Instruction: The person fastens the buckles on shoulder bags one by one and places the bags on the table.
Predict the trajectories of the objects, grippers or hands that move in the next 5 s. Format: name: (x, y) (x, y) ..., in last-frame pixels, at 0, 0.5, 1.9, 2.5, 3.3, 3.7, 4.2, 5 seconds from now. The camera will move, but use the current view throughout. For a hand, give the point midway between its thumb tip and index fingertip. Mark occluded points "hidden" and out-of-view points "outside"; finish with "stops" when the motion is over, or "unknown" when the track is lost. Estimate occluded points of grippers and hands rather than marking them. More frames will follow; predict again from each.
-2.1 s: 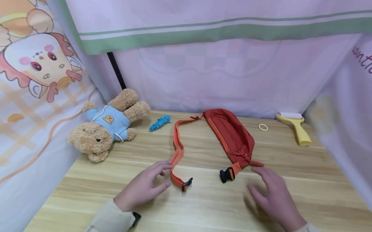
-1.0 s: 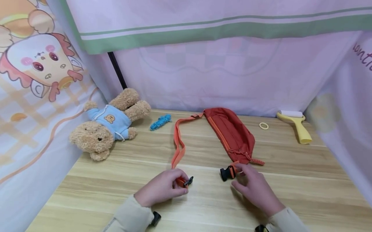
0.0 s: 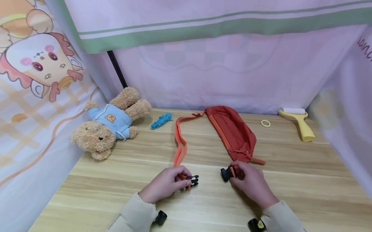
red shoulder bag with orange strap: (230, 132) (229, 134) (228, 138) stops
left hand: (190, 180) (191, 179) (196, 175) (197, 175) (199, 174) (198, 173) stops
right hand: (228, 171) (225, 173) (215, 177) (213, 178) (212, 178) (212, 178) (215, 177) (215, 179)

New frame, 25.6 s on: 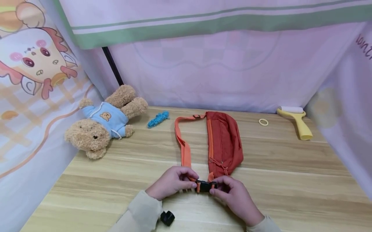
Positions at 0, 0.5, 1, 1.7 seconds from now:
left hand: (195, 181) (194, 182) (190, 182) (183, 175)
right hand: (208, 188) (209, 185) (214, 181) (222, 179)

